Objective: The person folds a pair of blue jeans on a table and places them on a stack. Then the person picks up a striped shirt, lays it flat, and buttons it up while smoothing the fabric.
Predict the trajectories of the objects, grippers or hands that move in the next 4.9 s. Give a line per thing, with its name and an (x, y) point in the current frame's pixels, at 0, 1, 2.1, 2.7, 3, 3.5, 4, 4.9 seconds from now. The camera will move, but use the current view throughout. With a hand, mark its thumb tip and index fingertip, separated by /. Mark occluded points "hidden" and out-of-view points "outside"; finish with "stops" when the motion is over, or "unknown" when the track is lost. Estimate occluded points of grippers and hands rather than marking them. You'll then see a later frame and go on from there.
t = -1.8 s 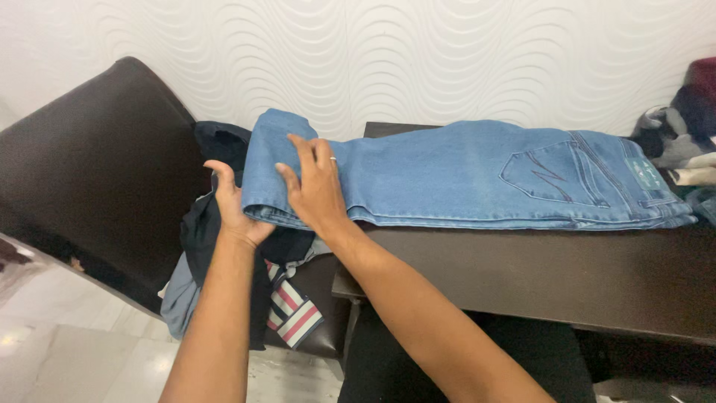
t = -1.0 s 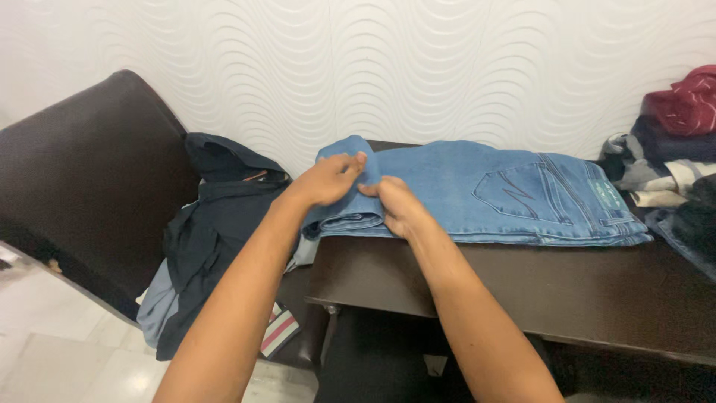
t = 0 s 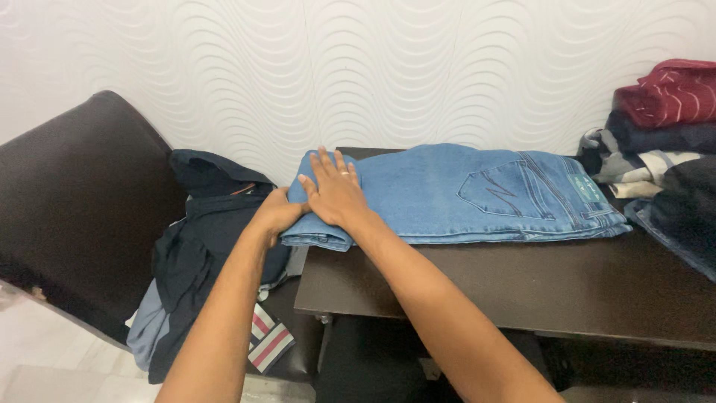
blue jeans: (447, 196) (443, 198) (477, 201) (473, 203) (470, 201) (479, 197) (472, 203) (474, 206)
left hand: (315, 203)/(307, 200) (309, 208)/(306, 207) (395, 207)/(390, 185) (369, 188)/(368, 173) (382, 204)/(376, 177) (388, 212)/(390, 185) (377, 201)/(356, 183) (390, 189)/(409, 168)
right hand: (305, 181)/(317, 156) (310, 178)/(331, 144) (407, 187)/(402, 191) (405, 189)/(399, 180) (401, 196)/(419, 177) (395, 185)/(403, 147) (388, 185)/(400, 169) (440, 154)/(398, 164)

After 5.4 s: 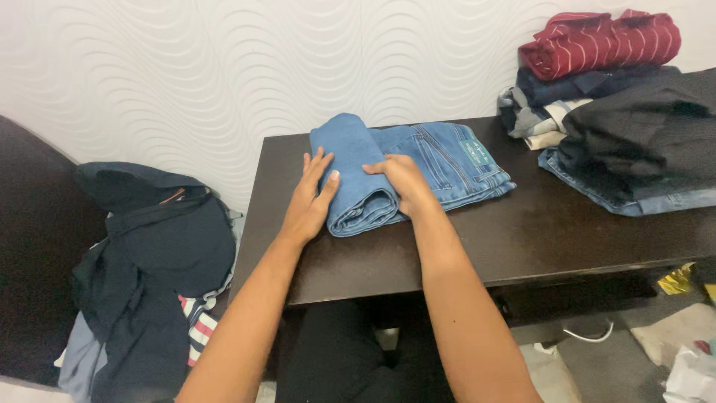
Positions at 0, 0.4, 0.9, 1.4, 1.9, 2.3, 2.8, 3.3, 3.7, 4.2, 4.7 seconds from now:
blue jeans: (403, 171) (403, 170) (410, 173) (406, 177) (357, 181) (366, 183) (380, 169) (401, 186) (400, 187) (396, 189) (394, 185)
left hand: (338, 176)/(334, 154) (341, 177)/(345, 152) (367, 198)/(366, 170) (347, 192)/(326, 162) (323, 163)/(328, 116) (360, 165)/(366, 123) (389, 172)/(375, 138) (410, 195)/(412, 156) (412, 214)/(419, 172) (418, 212)/(416, 171) (422, 221)/(406, 181)
right hand: (364, 167)/(362, 164) (383, 165)/(374, 161) (352, 154)/(361, 131) (354, 156)/(361, 143) (354, 148)/(329, 156) (372, 162)/(370, 164) (410, 166)/(395, 154) (428, 173)/(468, 173) (428, 159)/(430, 184) (391, 163)/(400, 146) (394, 168)/(404, 149)

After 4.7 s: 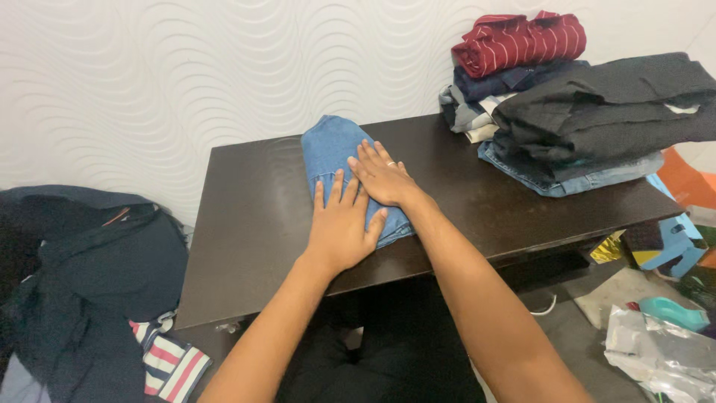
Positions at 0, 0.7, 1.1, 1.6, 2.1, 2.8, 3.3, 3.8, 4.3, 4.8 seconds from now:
blue jeans: (352, 181) (352, 190) (355, 190) (363, 179) (413, 123) (668, 62) (614, 72) (603, 56) (623, 47) (632, 51)
stack of folded dark clothes and jeans: (593, 125) (593, 125) (593, 125) (593, 125) (593, 125) (585, 143) (607, 140) (606, 126) (616, 127) (521, 137)
left hand: (382, 214)/(364, 177) (359, 200)/(310, 173) (340, 164)/(293, 151) (337, 166)/(320, 144) (360, 159)/(373, 153) (613, 195)/(522, 159) (585, 182)/(526, 152) (582, 176)/(527, 145) (577, 170)/(509, 140) (547, 188)/(524, 151)
right hand: (351, 164)/(360, 146) (361, 166)/(388, 140) (357, 167)/(391, 172) (377, 165)/(376, 163) (433, 119)/(446, 116) outside (643, 60)/(657, 97) (627, 37)/(602, 51) (650, 35)/(623, 65) (628, 88)/(666, 86)

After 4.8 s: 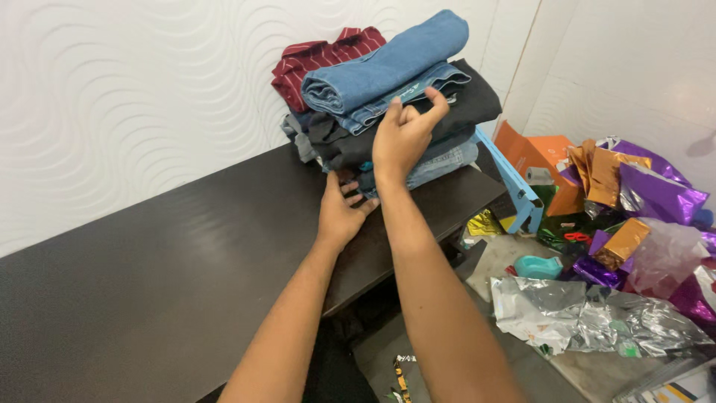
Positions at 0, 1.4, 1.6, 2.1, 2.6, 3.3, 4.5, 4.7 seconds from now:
left hand: (377, 202)/(349, 171) outside outside outside outside outside outside outside
right hand: (396, 103)/(423, 95) outside/(4, 302) outside/(7, 303) outside outside outside outside outside

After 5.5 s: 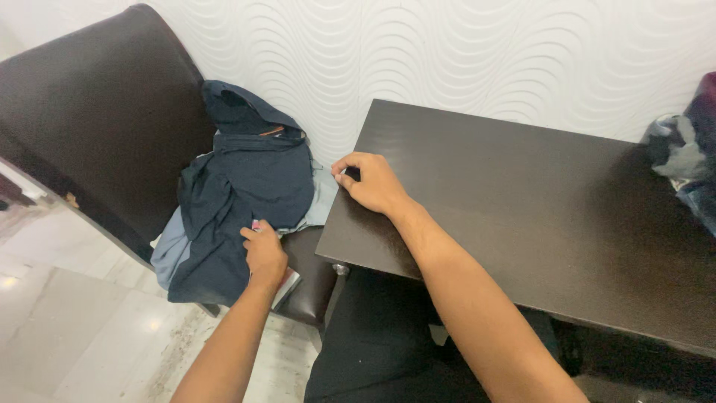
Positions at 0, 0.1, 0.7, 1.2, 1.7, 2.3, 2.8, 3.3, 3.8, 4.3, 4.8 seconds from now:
pink, navy and white striped shirt: (282, 280) (277, 277) hidden (328, 168) (332, 155) (311, 144) (370, 164) (418, 142) (414, 163) (471, 122) (466, 118)
dark navy shirt: (241, 188) (241, 188) (241, 188) (241, 188) (241, 188) (241, 188) (241, 188) (241, 188) (241, 188) (241, 188) (258, 165)
light gray shirt: (322, 199) (322, 199) (322, 199) (322, 199) (322, 199) (322, 199) (322, 199) (322, 199) (322, 199) (322, 199) (285, 216)
left hand: (275, 248)/(262, 226) (271, 240)/(249, 218) (368, 166)/(369, 135) (318, 240)/(284, 215) (252, 184)/(252, 184) (249, 23)/(256, 13) (444, 181)/(461, 150) (327, 202)/(330, 202) (381, 105)/(386, 76) (346, 159)/(334, 124) (268, 191)/(270, 177)
right hand: (339, 178)/(336, 171) (339, 177)/(336, 171) (339, 178)/(336, 157) (338, 162)/(337, 150) (360, 131)/(345, 117) (379, 127)/(354, 117) (454, 119)/(440, 101) (485, 125)/(472, 111) (428, 121)/(410, 106) (483, 119)/(476, 111) (485, 120)/(478, 111)

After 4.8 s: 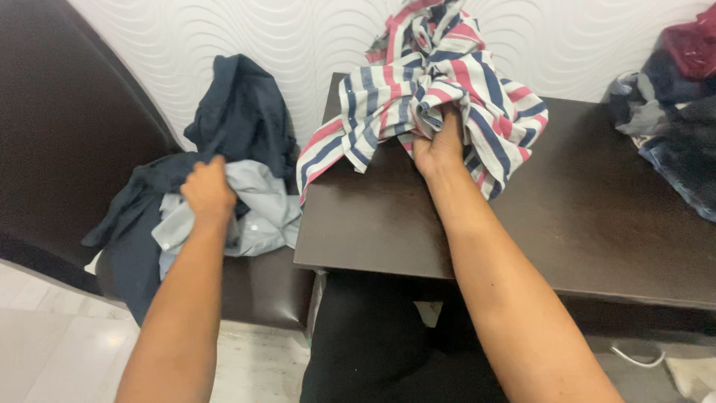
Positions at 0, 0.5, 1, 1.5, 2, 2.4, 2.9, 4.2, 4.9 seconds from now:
pink, navy and white striped shirt: (436, 95) (439, 99) (438, 95) (476, 115) (484, 129) (482, 127) (477, 119) (492, 135) (490, 136)
dark navy shirt: (201, 157) (158, 137) (187, 177) stops
light gray shirt: (241, 213) (224, 200) (208, 223) stops
left hand: (219, 184)/(219, 168) (195, 188)/(173, 166) (333, 54)/(320, 60) (420, 101)/(409, 100) (386, 88)/(399, 90) (399, 105)/(384, 83) (384, 93)/(363, 67) (441, 115)/(430, 107) (438, 103)/(430, 96)
right hand: (448, 97)/(440, 88) (448, 95)/(439, 85) (463, 94)/(441, 80) (519, 118)/(497, 106) (565, 116)/(533, 98) (557, 118)/(528, 103) (518, 128)/(507, 125) (539, 121)/(560, 135) (529, 121)/(554, 125)

